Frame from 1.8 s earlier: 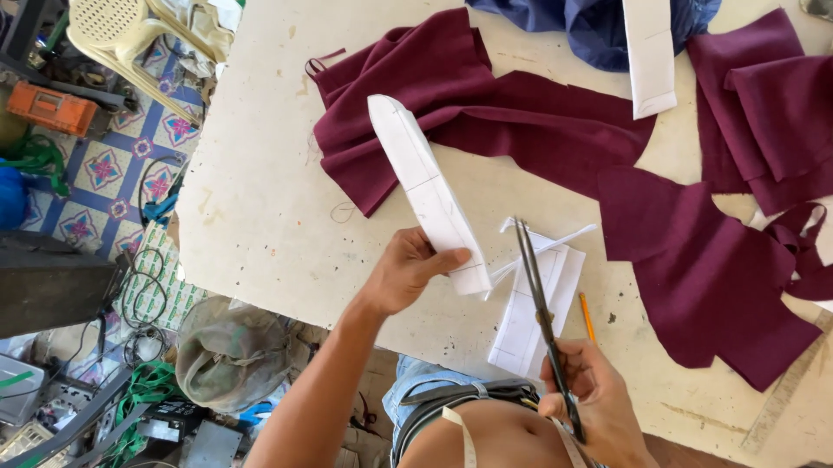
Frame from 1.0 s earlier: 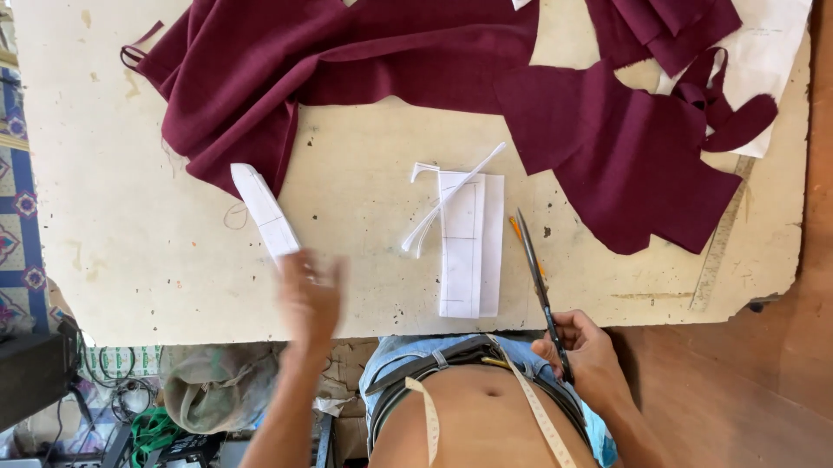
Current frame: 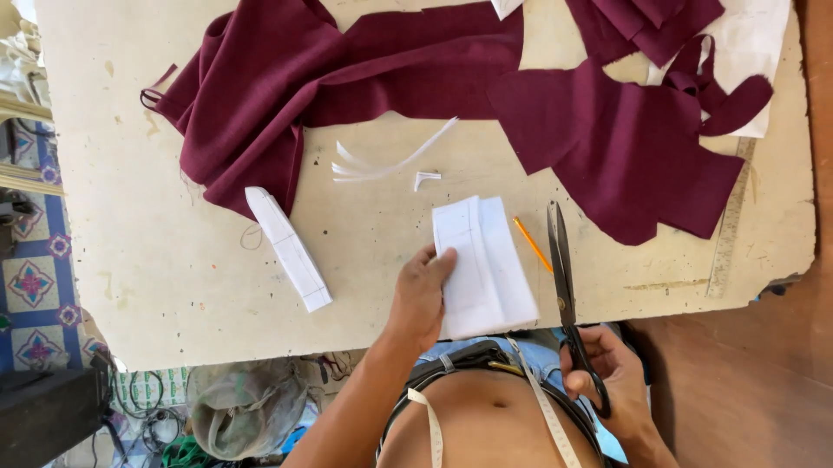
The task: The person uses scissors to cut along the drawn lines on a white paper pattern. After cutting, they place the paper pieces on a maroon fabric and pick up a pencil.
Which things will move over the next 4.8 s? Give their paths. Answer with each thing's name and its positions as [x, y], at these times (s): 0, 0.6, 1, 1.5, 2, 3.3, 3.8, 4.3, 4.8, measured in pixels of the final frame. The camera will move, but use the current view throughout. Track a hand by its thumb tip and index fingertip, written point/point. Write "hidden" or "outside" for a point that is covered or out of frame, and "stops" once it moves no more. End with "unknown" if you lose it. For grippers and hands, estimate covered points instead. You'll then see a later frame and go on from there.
black tailor's scissors: [568, 312] [525, 280] [502, 265] [498, 271] [496, 267] [517, 262] stops
wide white paper pattern: [483, 266] [386, 116] [393, 120] [386, 120] [387, 116] [424, 119] [423, 144] [433, 147] [453, 175]
left hand: [451, 249]/[459, 243] [392, 142]/[367, 119] [405, 154]/[380, 126] [427, 173]/[363, 125] [429, 177]/[366, 122] [458, 187]/[412, 143] [400, 117]/[386, 95] [428, 145]/[397, 113] [455, 176]/[429, 144]
right hand: [569, 376]/[567, 346] [531, 352]/[537, 311] [507, 338]/[511, 286] [494, 347]/[503, 286] [502, 350]/[504, 289] [513, 361]/[529, 294] [498, 354]/[525, 304] [495, 363]/[521, 285] [483, 361]/[525, 295]

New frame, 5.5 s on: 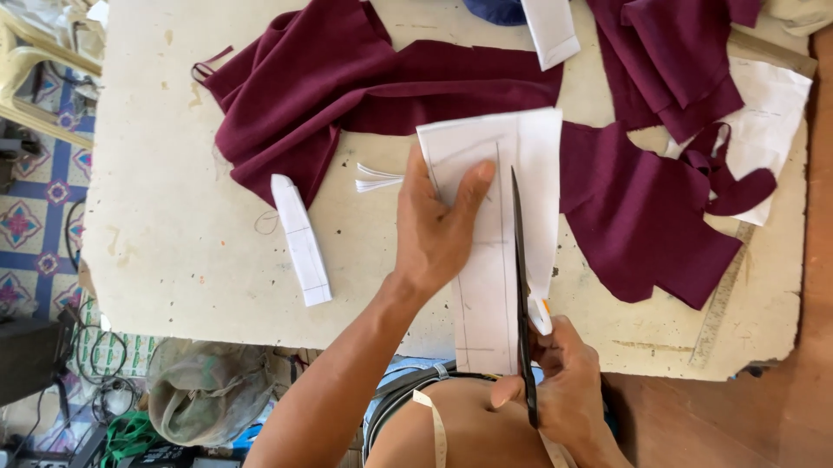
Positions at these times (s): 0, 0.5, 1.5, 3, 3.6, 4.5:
black tailor's scissors: [523, 299] [528, 293] [549, 297] [521, 336] [524, 333] [530, 334]
wide white paper pattern: [487, 234] [498, 250] [486, 312] [394, 294] [397, 289] [401, 291]
left hand: [487, 167]/[468, 144] [495, 185]/[473, 180] [506, 239]/[490, 219] [465, 285]/[431, 262] [467, 276]/[456, 265] [476, 278]/[452, 264]
right hand: [485, 390]/[541, 357] [490, 377]/[519, 322] [514, 362]/[541, 348] [521, 429]/[534, 369] [519, 432]/[534, 363] [523, 433]/[538, 361]

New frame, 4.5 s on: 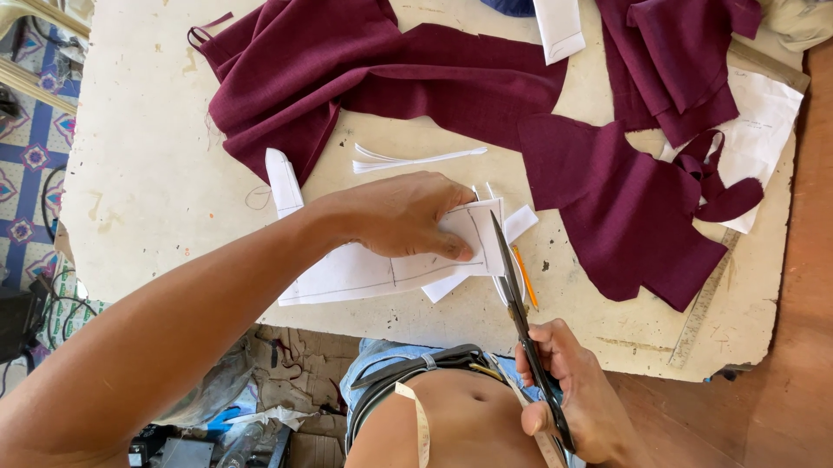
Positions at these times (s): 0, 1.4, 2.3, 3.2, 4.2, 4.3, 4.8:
black tailor's scissors: [519, 319] [515, 315] [536, 316] [505, 291] stops
wide white paper pattern: [394, 266] [397, 257] [418, 253] [425, 275] stops
left hand: [470, 257]/[447, 242] [468, 256]/[435, 237] [476, 216]/[465, 218] [463, 219]/[459, 205] [468, 227]/[464, 212] stops
right hand: [507, 414]/[525, 347] [502, 403]/[528, 359] [535, 398]/[524, 366] [491, 381]/[506, 327] [490, 381]/[507, 324] [488, 381]/[507, 328] [496, 376]/[507, 326]

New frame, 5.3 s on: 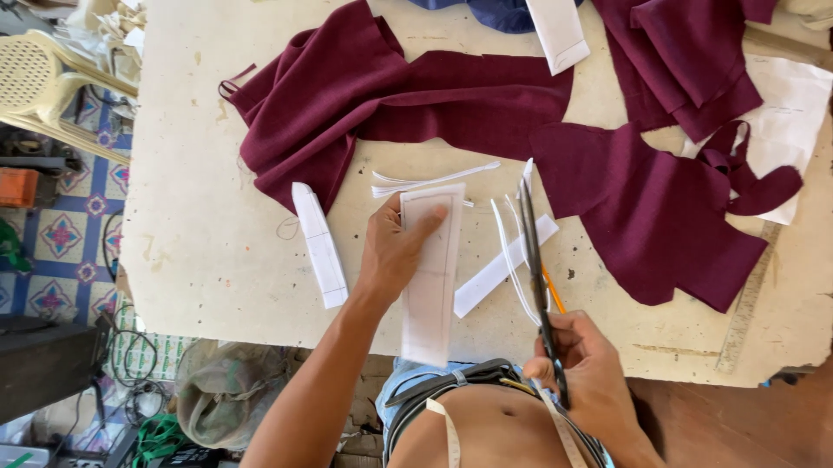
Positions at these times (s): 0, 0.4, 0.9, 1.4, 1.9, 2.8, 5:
black tailor's scissors: [541, 296] [551, 310] [535, 259] [524, 244] [519, 263] [518, 270] [608, 296]
wide white paper pattern: [431, 273] [434, 247] [456, 269] [465, 253] [459, 257] [452, 256] [313, 272]
left hand: [443, 206]/[436, 208] [414, 195]/[414, 202] [429, 200]/[434, 205] [470, 216]/[464, 214] [448, 221]/[462, 222] [441, 227]/[450, 230] [339, 276]/[285, 258]
right hand: [521, 362]/[539, 329] [533, 363]/[547, 347] [503, 327]/[531, 298] [494, 307]/[521, 284] [496, 338]/[515, 310] [496, 342]/[512, 312] [684, 301]/[686, 267]

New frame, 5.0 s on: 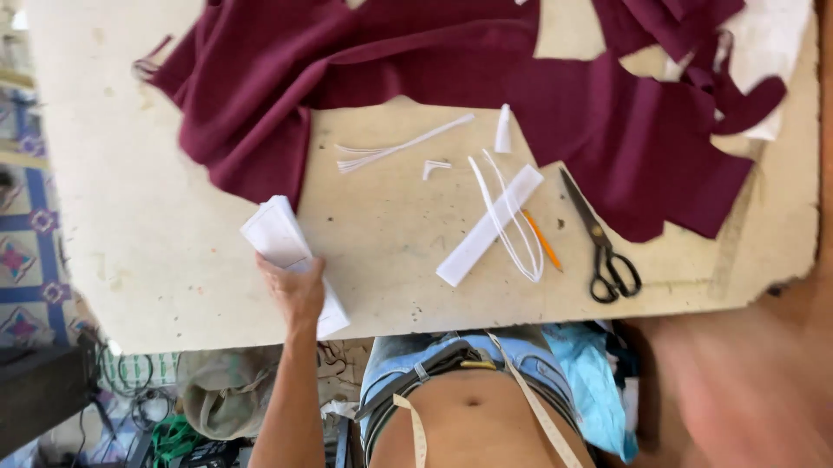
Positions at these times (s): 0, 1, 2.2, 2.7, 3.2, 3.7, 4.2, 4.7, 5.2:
wide white paper pattern: [292, 263] [433, 297] [396, 395] [387, 395] [363, 403] [359, 402] [379, 379] [329, 323] [387, 254]
orange pencil: [541, 239] [541, 239] [541, 239] [541, 239] [541, 239] [541, 239] [521, 316] [452, 238] [610, 215]
thin layered white paper strip: [404, 144] [404, 144] [404, 144] [404, 144] [404, 144] [404, 144] [404, 144] [461, 245] [530, 256]
flat white paper offcut strip: [489, 225] [493, 294] [503, 330] [557, 427] [556, 402] [555, 368] hidden hidden hidden
wooden drawer: hidden hidden [573, 321] [574, 360] stops
left hand: [320, 262]/[257, 253] [457, 309]/[429, 262] [422, 393]/[386, 361] [414, 396]/[372, 359] [388, 401]/[349, 369] [386, 400]/[347, 371] [416, 377]/[367, 355] [357, 318]/[322, 304] [424, 254]/[361, 239]
right hand: [700, 252]/[697, 211] [502, 341]/[501, 316] [545, 333]/[535, 321] [596, 455]/[610, 460] [604, 377]/[601, 377] [584, 320]/[586, 316] [537, 341]/[530, 323] [447, 242]/[476, 202] [618, 212]/[622, 202]

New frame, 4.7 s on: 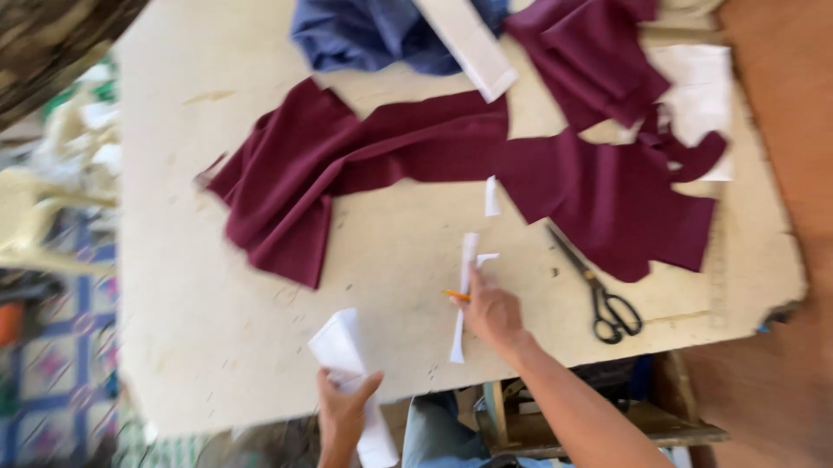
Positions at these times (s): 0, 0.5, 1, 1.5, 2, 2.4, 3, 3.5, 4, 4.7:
wide white paper pattern: [351, 383] [400, 313] [403, 300] [355, 314] [338, 262] [302, 362] [362, 336] [424, 208] [430, 215] [382, 249]
orange pencil: [458, 296] [600, 256] [725, 164] [705, 259] [595, 221] [561, 231] [516, 244] [513, 248] [515, 246] [592, 250]
small maroon fabric piece: [609, 205] [609, 205] [595, 190] [526, 233] [479, 250] [517, 209] [584, 134] stops
thin layered white paper strip: [463, 296] [533, 305] stops
left hand: [377, 376]/[344, 367] [432, 309]/[376, 303] [435, 299]/[374, 280] [378, 302]/[321, 304] [354, 277]/[308, 242] [311, 387]/[289, 325] [384, 345]/[338, 306] [447, 191]/[391, 196] [431, 218]/[396, 204] [391, 244]/[373, 236]
right hand: [454, 299]/[474, 260] [602, 256]/[603, 247] [705, 174]/[726, 186] [623, 246]/[626, 203] [572, 232]/[591, 235] unknown

